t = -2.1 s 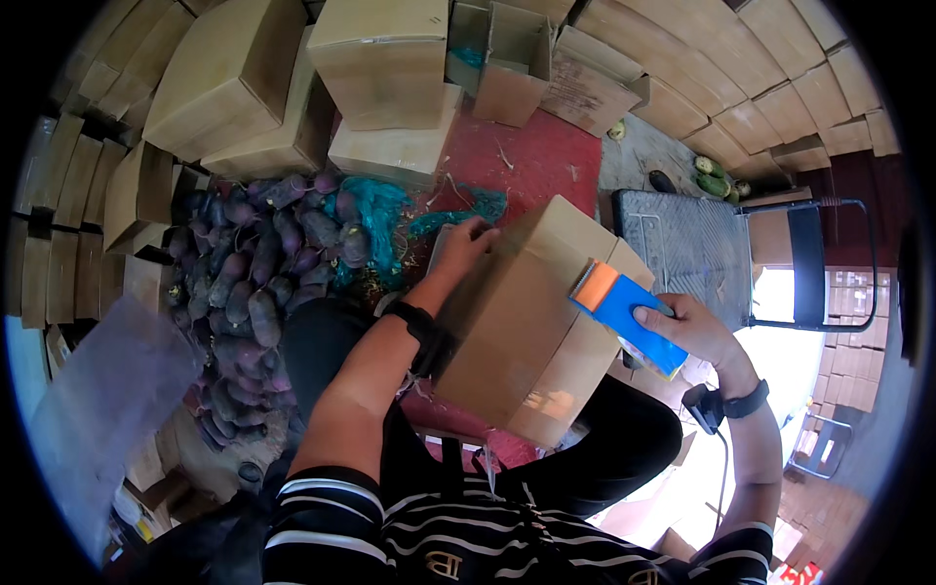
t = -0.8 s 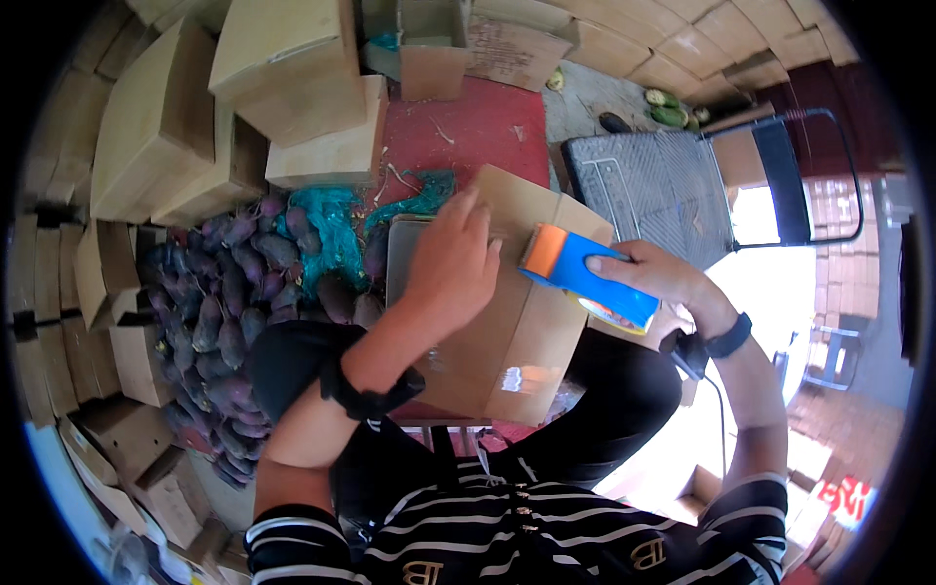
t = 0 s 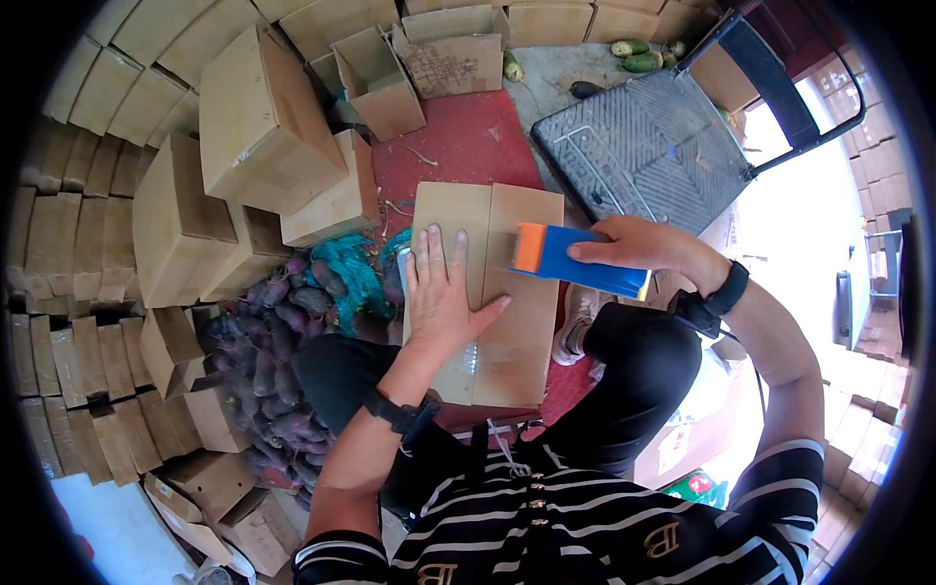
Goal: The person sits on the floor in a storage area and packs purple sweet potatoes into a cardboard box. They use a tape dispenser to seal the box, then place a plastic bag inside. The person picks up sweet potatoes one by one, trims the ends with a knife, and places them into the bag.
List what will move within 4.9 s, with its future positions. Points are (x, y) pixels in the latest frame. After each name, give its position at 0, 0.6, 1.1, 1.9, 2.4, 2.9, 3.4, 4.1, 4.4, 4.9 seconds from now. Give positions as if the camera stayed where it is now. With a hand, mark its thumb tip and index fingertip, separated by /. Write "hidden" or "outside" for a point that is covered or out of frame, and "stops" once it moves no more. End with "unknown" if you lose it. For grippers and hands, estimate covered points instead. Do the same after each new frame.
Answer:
taped brown cardboard box: (483, 292) (480, 290) (482, 285) (497, 284) (501, 286) (499, 279) (497, 279) (483, 299) (473, 289) (485, 293)
blue and orange tape dispenser: (581, 259) (589, 259) (589, 264) (551, 270) (576, 206) (553, 224) (545, 243) (611, 242) (583, 245) (515, 189)
left hand: (500, 299)/(455, 231) (527, 299)/(498, 238) (534, 305)/(518, 237) (533, 305)/(544, 272) (528, 300)/(540, 245) (528, 305)/(537, 244) (533, 304)/(539, 245) (523, 291)/(493, 231) (417, 333)/(393, 326) (502, 382)/(493, 379)
right hand: (574, 253)/(598, 257) (585, 255)/(600, 253) (601, 264)/(603, 258) (544, 266)/(550, 256) (560, 221)/(576, 224) (533, 241)/(550, 242) (529, 253)/(543, 258) (609, 251)/(593, 246) (580, 261)/(579, 249) (518, 205)/(527, 183)

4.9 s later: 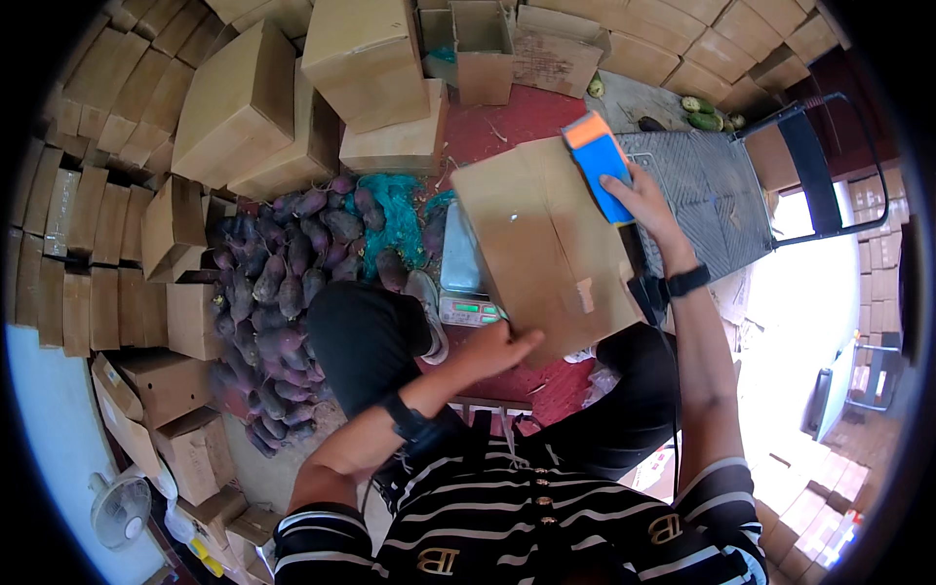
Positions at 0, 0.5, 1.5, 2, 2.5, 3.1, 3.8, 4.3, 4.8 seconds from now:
taped brown cardboard box: (547, 249) (522, 246) (504, 249) (504, 249) (504, 249) (504, 249) (492, 260) (501, 263) (462, 266)
blue and orange tape dispenser: (601, 168) (478, 163) (532, 335) (489, 330) (514, 242) (486, 233) (500, 232) stops
left hand: (538, 338)/(522, 338) (609, 344)/(597, 309) (474, 303)/(482, 296) (446, 297)/(448, 293) (321, 234)/(326, 239) (370, 244)/(369, 248) (451, 248)/(452, 252) (454, 254)/(437, 267) (450, 209)/(451, 201)
right hand: (605, 179)/(609, 169) (491, 180)/(507, 158) (557, 359)/(548, 319) (498, 347)/(508, 314) (504, 246)/(531, 230) (462, 229)/(502, 230) (479, 224)/(517, 221) stops

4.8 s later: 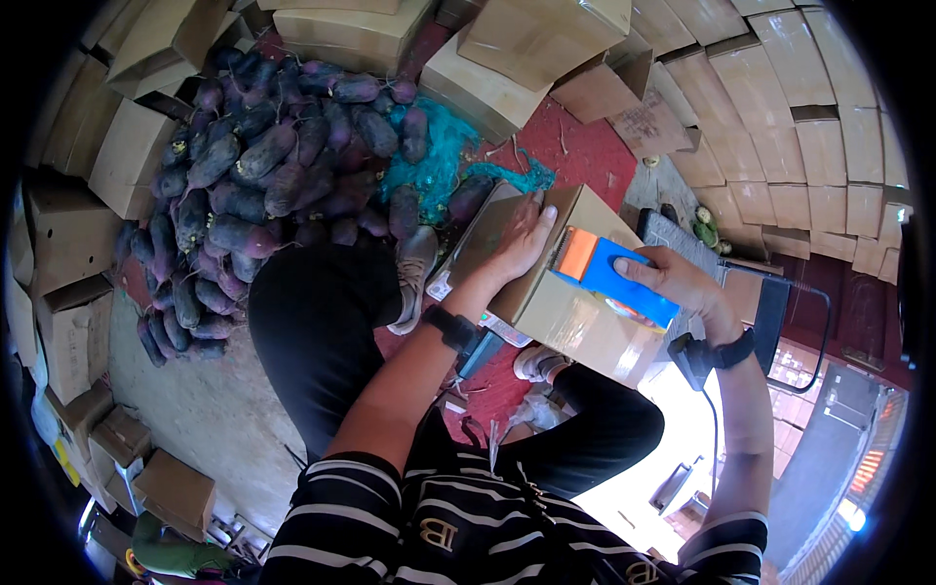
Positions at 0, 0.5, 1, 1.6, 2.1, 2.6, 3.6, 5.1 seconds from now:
taped brown cardboard box: (563, 285) (560, 287) (618, 297) (681, 333) (711, 353) (691, 343) (604, 308) (679, 334)
blue and orange tape dispenser: (616, 278) (609, 283) (632, 278) (685, 333) (684, 349) (685, 352) (673, 341) (690, 351)
left hand: (549, 210)/(539, 195) (491, 220)/(480, 222) (541, 284)/(539, 232) (535, 284)/(539, 228) (529, 284)/(550, 241) (579, 368)/(597, 310) (599, 371)/(633, 313) (593, 371)/(628, 312)
right hand: (622, 266)/(622, 277) (616, 270)/(620, 280) (619, 255)/(612, 264) (693, 324)/(674, 321) (686, 340)/(675, 337) (682, 338)/(671, 339) (681, 327)/(675, 332) (680, 334)/(665, 340)

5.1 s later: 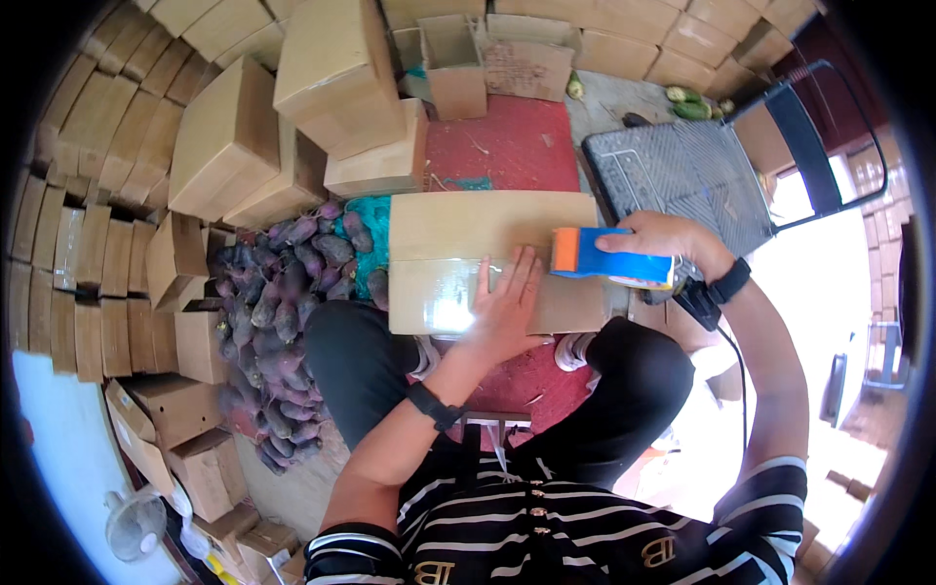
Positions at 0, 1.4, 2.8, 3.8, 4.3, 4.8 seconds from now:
taped brown cardboard box: (497, 263) (523, 258) (542, 254) (545, 261) (502, 264) (553, 272)
blue and orange tape dispenser: (611, 257) (741, 292) (643, 227) (679, 249) stops
left hand: (551, 337)/(537, 262) (563, 320)/(549, 250) (589, 304)/(584, 284) (598, 283)/(592, 239) (602, 281)/(598, 242) (599, 276)/(593, 243)
right hand: (600, 245)/(623, 258) (732, 286)/(744, 288) (630, 230)/(637, 231) (586, 289)/(568, 272) (553, 272)/(540, 267) (592, 294)/(579, 268)

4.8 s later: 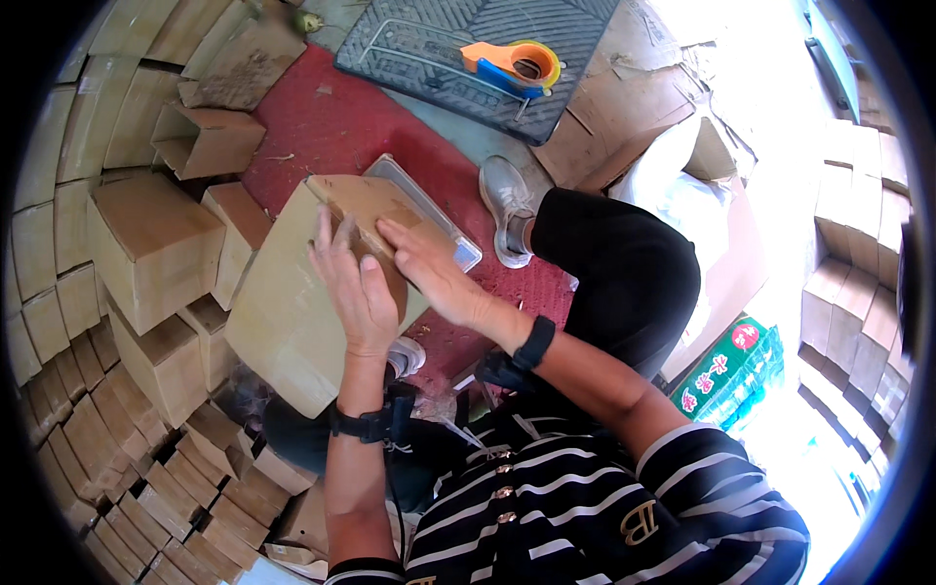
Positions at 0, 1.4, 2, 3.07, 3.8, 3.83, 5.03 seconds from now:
taped brown cardboard box: (336, 290) (329, 288) (297, 317) (323, 293) (366, 241) (364, 244) (341, 286)
left hand: (368, 256)/(350, 215) (349, 257)/(330, 217) (354, 249)/(344, 211) (270, 359)/(287, 334) (357, 307)/(364, 302) (348, 311)/(356, 303) (261, 369)/(279, 351)
right hand: (402, 256)/(385, 226) (403, 231)/(392, 207) (397, 269)/(381, 224) (383, 221)/(384, 184) (428, 161)/(429, 168) (426, 162)/(427, 170) (408, 205)/(404, 226)

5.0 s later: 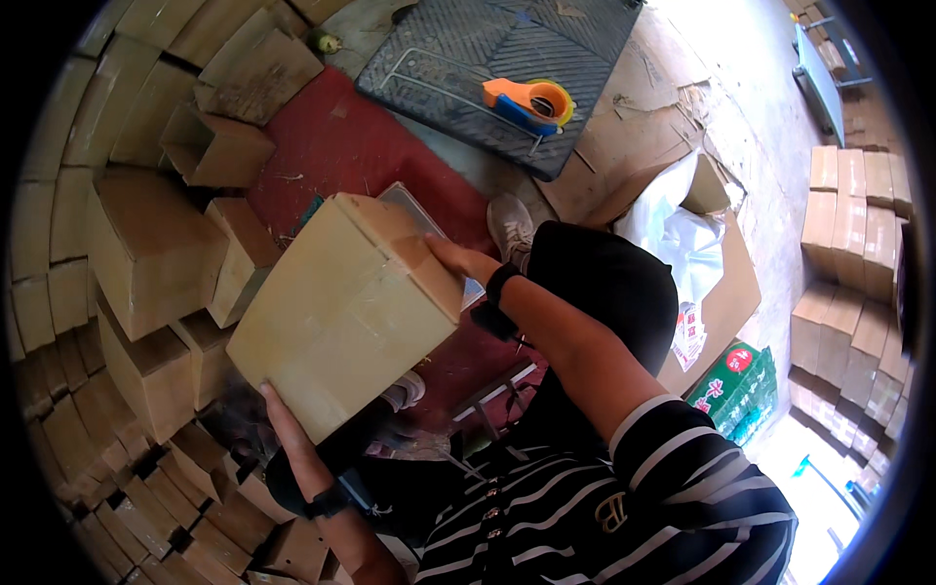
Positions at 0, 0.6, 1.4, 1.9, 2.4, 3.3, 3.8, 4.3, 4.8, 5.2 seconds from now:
taped brown cardboard box: (348, 310) (349, 307) (346, 314) (343, 314) (337, 302) (340, 288) (340, 291) (327, 321) (334, 325) (372, 280)
blue and orange tape dispenser: (529, 105) (529, 105) (539, 103) (524, 104) (758, 259) (682, 374) (672, 403) stops
left hand: (261, 389)/(279, 373) (256, 387)/(274, 369) (259, 390)/(276, 371) (255, 389)/(273, 371) (246, 375)/(262, 361) (253, 362)/(267, 350) (256, 365)/(279, 351) (262, 362)/(292, 345) (278, 358)/(306, 338) (359, 347)/(368, 340)
right hand: (420, 233)/(411, 255) (365, 227)/(355, 202) (486, 111)/(497, 96) (533, 109)/(543, 108) (754, 285)/(748, 278) (673, 361)/(678, 368) (652, 306)/(658, 281) (429, 332)/(371, 307) (388, 281)/(363, 232) (363, 211)/(351, 157)

